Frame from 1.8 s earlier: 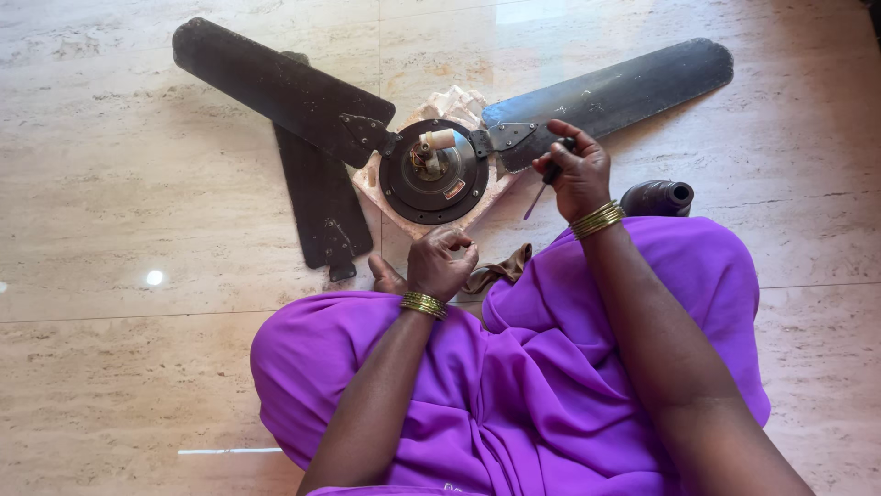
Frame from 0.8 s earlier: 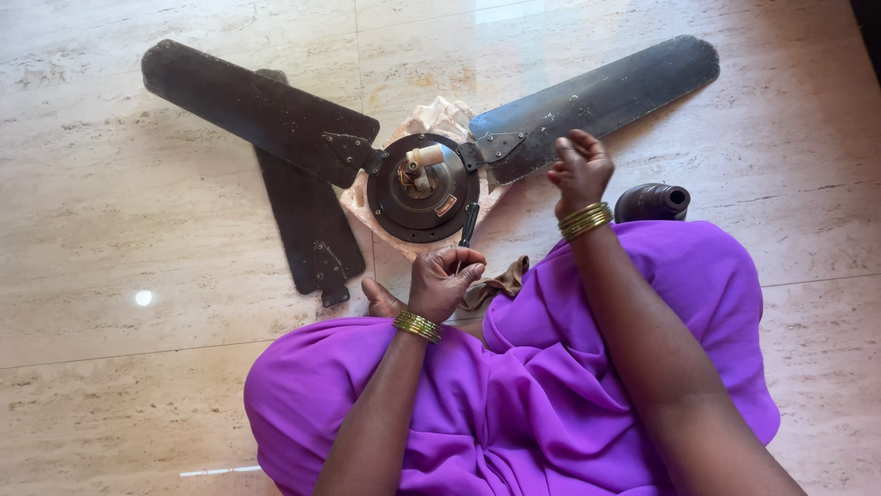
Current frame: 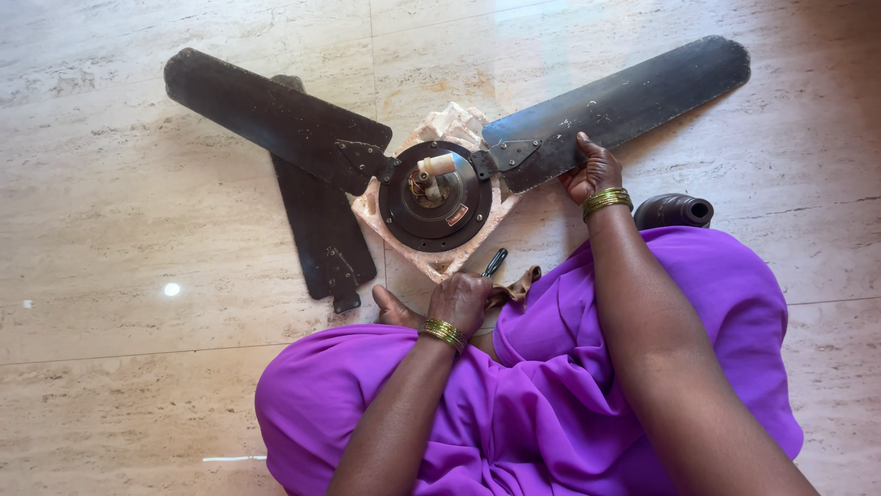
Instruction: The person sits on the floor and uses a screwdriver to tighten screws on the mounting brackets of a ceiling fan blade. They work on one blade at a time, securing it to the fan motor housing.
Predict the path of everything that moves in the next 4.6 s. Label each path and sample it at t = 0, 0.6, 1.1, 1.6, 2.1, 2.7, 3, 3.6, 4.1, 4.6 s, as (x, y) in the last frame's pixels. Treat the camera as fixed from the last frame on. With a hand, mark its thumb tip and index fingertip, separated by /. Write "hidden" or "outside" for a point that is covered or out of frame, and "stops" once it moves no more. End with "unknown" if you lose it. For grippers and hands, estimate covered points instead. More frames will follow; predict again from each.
dark metal fan blade: (615, 110) (643, 87) (671, 58) (649, 64) (616, 69) (615, 72) (622, 74) (619, 78) (612, 83) (606, 83)
left hand: (495, 294)/(485, 297) (489, 289)/(485, 292) (480, 289)/(483, 291) (480, 290)/(482, 291) (482, 292)/(482, 294) (480, 291)/(481, 293) (480, 290)/(481, 291) (479, 287)/(477, 290) (478, 285)/(480, 281) (473, 198)/(475, 192)
right hand: (581, 133)/(577, 135) (584, 126)/(597, 126) (619, 97)/(637, 101) (595, 108)/(613, 109) (578, 109)/(592, 108) (575, 114)/(591, 118) stops

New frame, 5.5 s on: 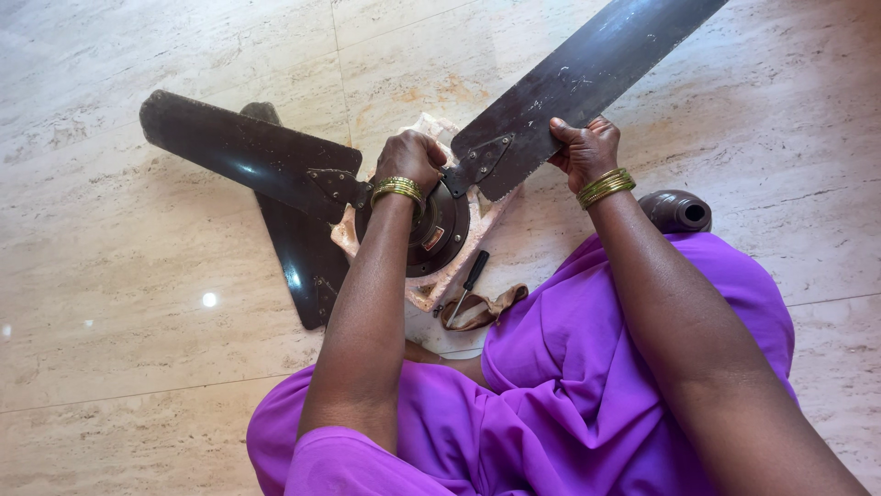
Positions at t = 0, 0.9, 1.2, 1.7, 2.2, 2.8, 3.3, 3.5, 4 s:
dark metal fan blade: (578, 80) (571, 87) (570, 90) (573, 90) (577, 90) (569, 116) (556, 122) (557, 122) (565, 114)
left hand: (438, 174)/(444, 163) (441, 174)/(447, 171) (444, 181)/(442, 171) (433, 163)/(443, 162) (433, 188)/(424, 175) (423, 328)/(417, 325) (409, 330)/(409, 329) (418, 329)/(412, 329) (420, 331)/(417, 329)

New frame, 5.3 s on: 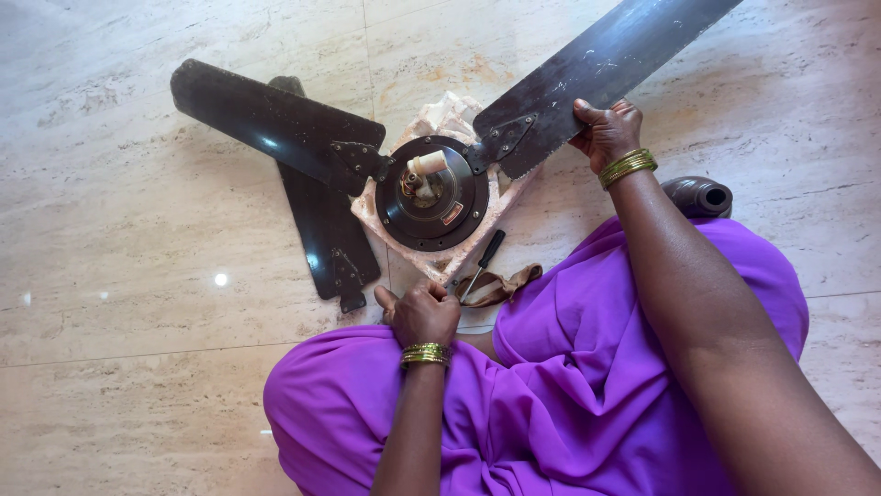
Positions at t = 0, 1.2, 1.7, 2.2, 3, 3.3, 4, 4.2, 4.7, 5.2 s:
dark metal fan blade: (596, 72) (587, 81) (584, 83) stops
left hand: (441, 299)/(442, 294) (471, 153)/(492, 139) (480, 153)/(490, 153) (466, 155)/(471, 162) (461, 163)/(472, 170) (472, 172)/(476, 170) stops

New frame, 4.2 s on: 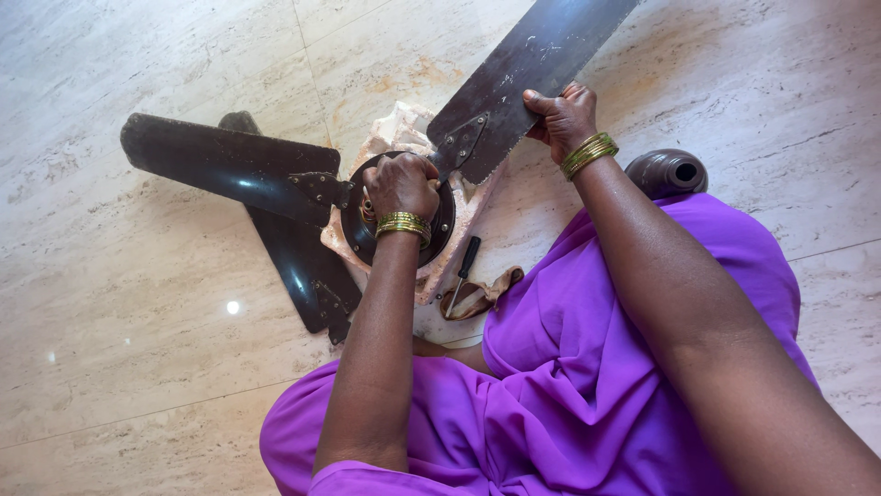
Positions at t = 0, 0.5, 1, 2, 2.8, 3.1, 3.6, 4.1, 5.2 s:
left hand: (434, 183)/(437, 178) (436, 183)/(438, 179) (438, 181)/(437, 178) (415, 161)/(408, 163) (423, 168)/(421, 166) (418, 168)/(418, 167) (420, 167)/(421, 166) (421, 170)/(419, 167) (431, 167)/(422, 169)

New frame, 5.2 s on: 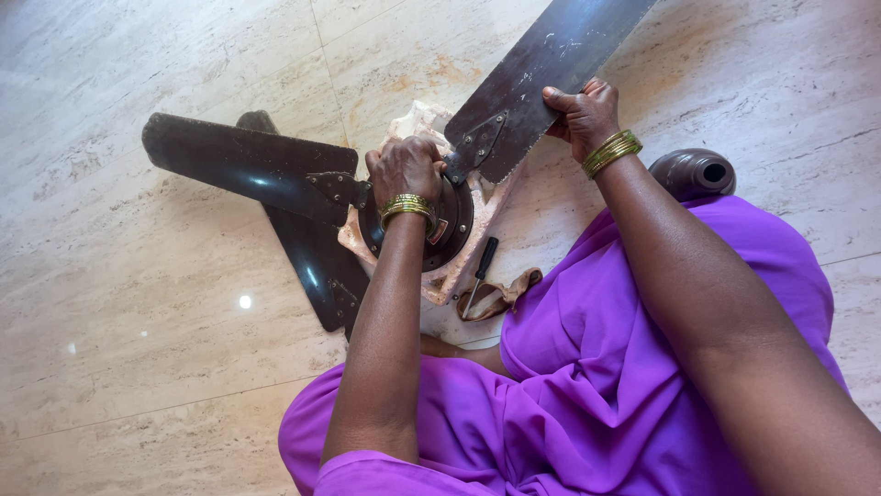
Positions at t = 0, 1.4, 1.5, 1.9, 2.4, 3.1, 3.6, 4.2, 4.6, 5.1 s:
left hand: (446, 163)/(438, 164) (423, 146)/(426, 148) (409, 140)/(415, 141) (423, 143)/(423, 146) (438, 155)/(427, 155) (442, 165)/(435, 164) stops

